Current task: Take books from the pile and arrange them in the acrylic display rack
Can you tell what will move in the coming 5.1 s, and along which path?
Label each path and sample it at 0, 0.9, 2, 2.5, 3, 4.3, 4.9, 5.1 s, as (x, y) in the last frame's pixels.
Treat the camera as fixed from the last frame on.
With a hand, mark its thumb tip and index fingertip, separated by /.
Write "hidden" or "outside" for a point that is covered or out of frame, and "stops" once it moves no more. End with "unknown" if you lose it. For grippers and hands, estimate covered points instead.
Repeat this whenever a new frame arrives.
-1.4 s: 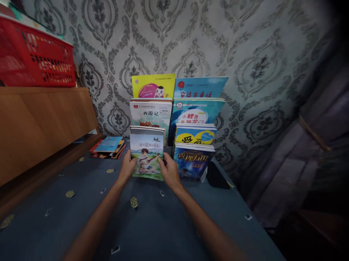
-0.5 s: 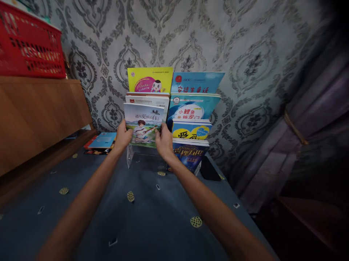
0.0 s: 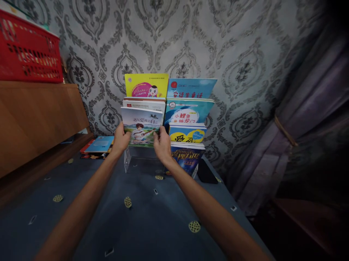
stack of books with boy playing guitar cover: (142, 128) (141, 133) (141, 138) (142, 140) stops
left hand: (130, 133)/(131, 123) (129, 137)/(131, 127) (130, 140)/(129, 137) (129, 142)/(129, 138) stops
right hand: (155, 133)/(152, 129) (154, 137)/(152, 134) (155, 142)/(152, 136) (154, 144)/(153, 135) (154, 146)/(152, 138) (153, 148)/(155, 138) stops

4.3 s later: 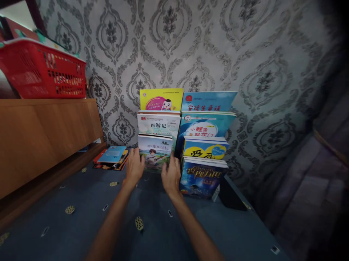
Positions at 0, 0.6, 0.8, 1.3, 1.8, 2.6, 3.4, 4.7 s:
left hand: (141, 155)/(142, 152) (141, 156)/(142, 152) (141, 156)/(141, 152) (141, 156)/(141, 152) (141, 156)/(141, 152) (141, 156)/(141, 150) (130, 152)/(130, 143) (115, 165)/(116, 162)
right hand: (166, 163)/(168, 151) (167, 164)/(168, 151) (167, 164)/(168, 152) (167, 164)/(168, 151) (168, 164)/(169, 151) (168, 164)/(169, 150) (164, 164)/(165, 150) (132, 218)/(125, 218)

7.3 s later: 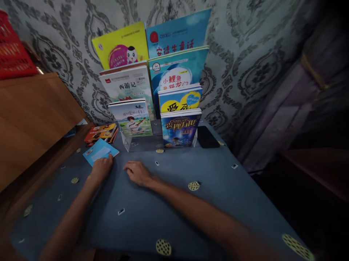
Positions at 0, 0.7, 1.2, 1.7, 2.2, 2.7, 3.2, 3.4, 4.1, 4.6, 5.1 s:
blue book with girl in hat cover: (101, 153) (116, 179) (119, 179) (129, 183) (167, 186) (197, 192) (199, 194) (199, 194) (199, 194) (199, 203) (200, 219)
left hand: (106, 163)/(110, 156) (137, 191)/(142, 183) (108, 174)/(103, 170) (119, 177)/(115, 172) (151, 181)/(146, 175) (173, 189)/(170, 183) (175, 183)/(173, 181) (175, 183)/(173, 180) (172, 183)/(172, 177) (196, 231)/(196, 204) outside/(202, 219)
right hand: (128, 170)/(122, 172) (144, 168)/(137, 165) (184, 172)/(177, 170) (191, 168)/(184, 167) (194, 168)/(184, 165) (185, 185)/(172, 179) (182, 194)/(176, 177) (200, 191)/(195, 174) (212, 191)/(206, 174) (219, 198)/(212, 185) (231, 223)/(223, 211)

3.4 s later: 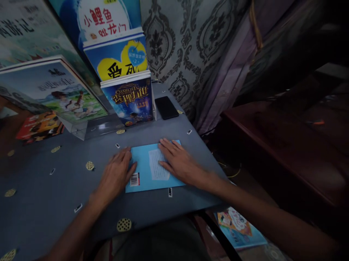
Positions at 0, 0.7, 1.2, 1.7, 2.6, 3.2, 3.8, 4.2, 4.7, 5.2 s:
blue book with girl in hat cover: (156, 165) (156, 165) (157, 174) (157, 187) (147, 198) (139, 165) stops
left hand: (135, 161)/(134, 158) (132, 162)/(133, 155) (155, 197)/(155, 175) (155, 236)/(158, 186) (120, 212)/(129, 196) (113, 150)/(115, 142) (119, 155)/(118, 139) (121, 155)/(121, 141) (141, 168)/(152, 157) (146, 186)/(165, 178)
right hand: (158, 162)/(155, 147) (168, 159)/(164, 144) (172, 164)/(168, 153) (180, 183)/(174, 175) (163, 186)/(152, 178) (147, 164)/(157, 170) (121, 162)/(116, 154) (147, 143)/(140, 141) (149, 138)/(144, 139) (150, 140)/(144, 139)

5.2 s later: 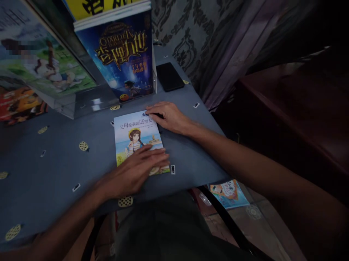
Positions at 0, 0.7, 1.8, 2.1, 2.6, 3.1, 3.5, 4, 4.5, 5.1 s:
blue book with girl in hat cover: (140, 144) (140, 144) (123, 144) (115, 143) (113, 144) (113, 144) (113, 144) (113, 144) (113, 144) (114, 141)
left hand: (147, 165)/(169, 155) (125, 140)/(132, 127) (161, 176)/(152, 167) (133, 151)/(130, 151) (140, 138)/(138, 129) (142, 138)/(140, 131) (141, 138)/(140, 131) (140, 137)/(138, 129) (140, 137)/(138, 129) (131, 136)/(135, 131)
right hand: (150, 115)/(143, 115) (131, 162)/(133, 169) (150, 113)/(143, 116) (145, 118)/(138, 120) (148, 116)/(140, 116) (148, 115)/(142, 117) (148, 115)/(141, 117) (148, 115)/(142, 116) (145, 124)/(140, 126) (141, 129)/(133, 125)

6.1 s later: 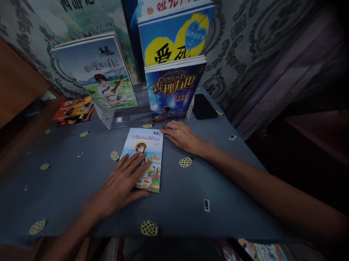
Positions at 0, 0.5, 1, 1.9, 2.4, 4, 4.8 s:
blue book with girl in hat cover: (141, 157) (141, 155) (141, 155) (142, 156) (141, 157) (138, 156) (140, 147)
left hand: (147, 190)/(151, 163) (149, 188)/(154, 171) (148, 187)/(156, 175) (148, 187)/(153, 175) (146, 178)/(151, 168) (113, 132)/(118, 129) (105, 135)/(124, 136)
right hand: (164, 134)/(160, 134) (169, 143)/(159, 139) (166, 175)/(153, 180) (165, 183)/(155, 189) (163, 188)/(151, 189) (146, 156)/(143, 150) (153, 156)/(151, 157)

